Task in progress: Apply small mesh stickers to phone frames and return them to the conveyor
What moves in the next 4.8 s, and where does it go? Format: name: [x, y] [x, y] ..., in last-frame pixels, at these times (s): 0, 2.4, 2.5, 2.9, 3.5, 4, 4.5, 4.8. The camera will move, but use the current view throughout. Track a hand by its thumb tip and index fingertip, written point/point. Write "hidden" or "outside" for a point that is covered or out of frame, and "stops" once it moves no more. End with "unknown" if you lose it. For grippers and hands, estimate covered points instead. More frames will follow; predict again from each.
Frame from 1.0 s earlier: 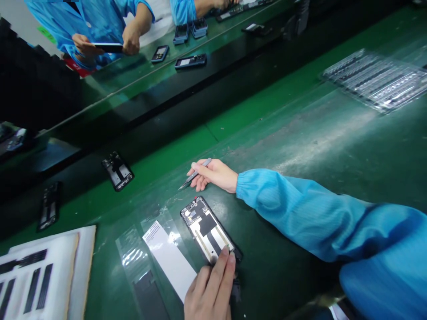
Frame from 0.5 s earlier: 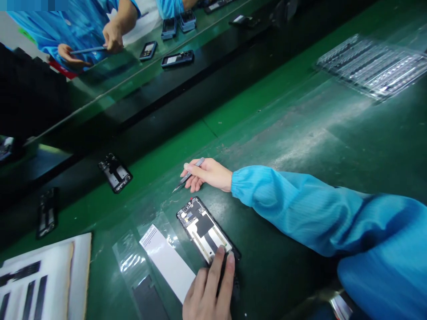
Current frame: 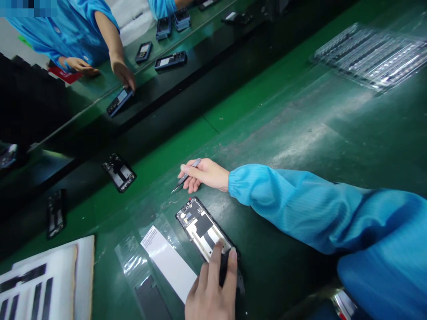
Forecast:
black tweezers: [187, 176] hidden hidden [142, 224] [137, 279] outside outside outside
black and silver phone frame: [206, 234] [177, 148] [180, 143] [49, 207] stops
small black plastic modules: [225, 263] hidden outside outside [153, 312] outside outside outside
right hand: [180, 168]/[181, 178] [202, 153]/[214, 156] [198, 145]/[210, 148] [112, 208]/[146, 219] [126, 283]/[140, 281] outside outside outside

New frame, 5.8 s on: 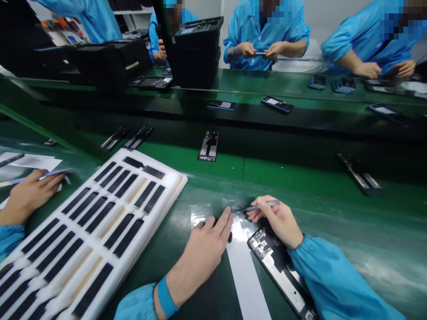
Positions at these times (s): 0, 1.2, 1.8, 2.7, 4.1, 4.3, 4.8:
black tweezers: [257, 207] [262, 207] [260, 223] [262, 229] [256, 223] [247, 216] [247, 202]
small black plastic modules: [229, 236] [229, 239] [227, 235] [229, 241] [227, 251] [230, 252] [231, 252]
left hand: [208, 236]/[231, 217] [212, 238]/[234, 222] [232, 239]/[237, 234] [232, 238]/[242, 244] [205, 252]/[231, 234] [209, 254]/[231, 235] [212, 254]/[230, 236]
right hand: [257, 199]/[252, 206] [259, 201]/[256, 208] [258, 218]/[249, 222] [262, 220]/[253, 226] [252, 221]/[248, 228] [240, 216]/[242, 224] [239, 199]/[231, 200]

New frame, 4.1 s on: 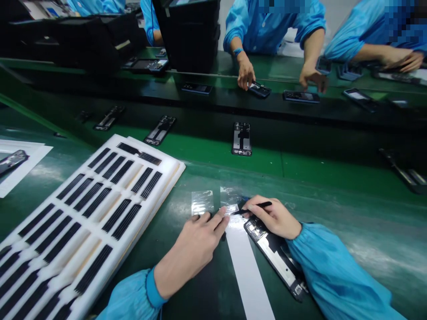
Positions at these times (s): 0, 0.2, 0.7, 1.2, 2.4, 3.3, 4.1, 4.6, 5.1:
black tweezers: [252, 208] [244, 201] [244, 189] [275, 213] [277, 226] [275, 194] [274, 187] hidden hidden
black and silver phone frame: [275, 256] [275, 256] [275, 256] [275, 256] [275, 256] [275, 256] [275, 256] [283, 253] [323, 207]
small black plastic modules: [223, 235] [226, 235] [227, 235] [227, 234] [209, 224] [292, 269] [286, 263] [198, 236] [224, 261]
left hand: [202, 235]/[227, 219] [206, 237]/[228, 220] [209, 237]/[227, 221] [206, 236]/[225, 219] [217, 222]/[223, 225] [283, 285]/[307, 263] [274, 273]/[301, 260] [205, 237]/[204, 221] [182, 252]/[197, 236]
right hand: [249, 206]/[244, 213] [237, 201]/[238, 209] [236, 185]/[228, 187] [273, 208]/[275, 230] [276, 225]/[264, 222] [276, 181]/[270, 191] [275, 176]/[265, 182] [280, 237]/[278, 227] unknown

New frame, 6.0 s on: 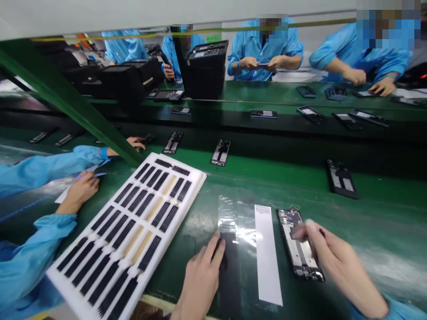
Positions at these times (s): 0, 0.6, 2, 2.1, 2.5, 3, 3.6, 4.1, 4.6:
black tweezers: [320, 233] [259, 239] [264, 247] [264, 249] [287, 234] [275, 209] [275, 209] [274, 210] [279, 211]
small black plastic modules: [222, 255] [234, 262] [230, 249] [230, 248] [215, 236] [238, 213] [240, 211] [240, 211] [238, 208]
left hand: [206, 264]/[224, 243] [218, 261]/[235, 241] [236, 243]/[243, 241] [236, 242]/[243, 239] [217, 230]/[223, 220] [232, 227]/[248, 210] [235, 224]/[250, 209] [236, 223]/[251, 209] [242, 210]/[244, 207]
right hand: [305, 226]/[296, 238] [255, 234]/[250, 236] [262, 241]/[251, 234] [262, 242]/[251, 234] [282, 228]/[271, 225] [274, 202]/[269, 207] [273, 205]/[267, 208] [273, 205]/[267, 208] [278, 206]/[269, 206]

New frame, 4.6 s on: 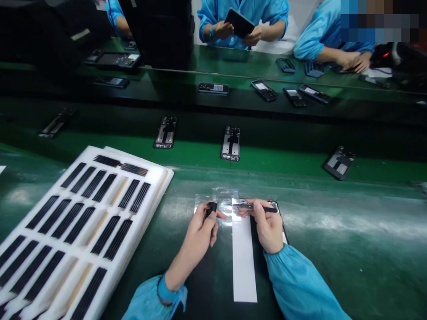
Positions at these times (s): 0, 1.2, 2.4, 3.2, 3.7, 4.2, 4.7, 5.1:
black tweezers: [256, 208] [253, 221] [267, 210] [284, 198] [286, 201] [290, 207] [298, 181] [295, 179]
small black plastic modules: [211, 211] [223, 223] [237, 226] [238, 223] [238, 221] [222, 210] [288, 263] [280, 262]
left hand: [216, 213]/[219, 207] [227, 220]/[235, 220] [223, 223]/[240, 210] [223, 222]/[238, 209] [223, 223]/[239, 208] [226, 216]/[230, 211] [275, 269]/[298, 256] [267, 266]/[291, 257]
right hand: [256, 203]/[246, 202] [250, 218]/[240, 219] [264, 208]/[257, 207] [278, 194]/[265, 194] [284, 195]/[271, 198] [285, 204]/[274, 206] [305, 170]/[296, 178] [298, 170]/[294, 177]

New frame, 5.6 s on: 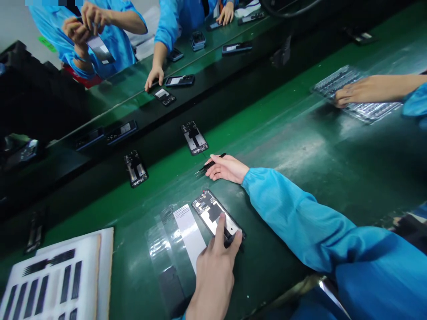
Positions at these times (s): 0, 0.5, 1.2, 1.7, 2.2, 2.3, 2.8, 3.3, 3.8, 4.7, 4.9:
black tweezers: [211, 164] [232, 170] hidden hidden hidden [229, 211] [187, 263] [183, 277] [171, 299] [171, 302] [172, 303]
black and silver phone frame: [217, 219] [217, 219] [193, 205] [143, 181] stops
black and silver phone frame: [194, 138] [194, 138] [194, 138] [209, 130] [223, 190] [227, 209] [210, 235] stops
small black plastic modules: [229, 238] [213, 249] [188, 266] [176, 272] [164, 277] [167, 283] [177, 282] [179, 286] [155, 316] outside outside
white sticker strip: [191, 238] [191, 238] [191, 238] [207, 254] stops
left hand: [218, 253]/[238, 232] [209, 278]/[223, 243] [178, 285]/[189, 256] [197, 290]/[206, 251] outside/[172, 276] outside/[172, 284] outside/[180, 282] outside/[182, 283] [153, 317]/[166, 290] [151, 319]/[166, 299] [148, 315]/[166, 294]
right hand: [209, 156]/[206, 164] [211, 161]/[211, 169] [208, 187]/[212, 181] [199, 132]/[205, 126] unknown

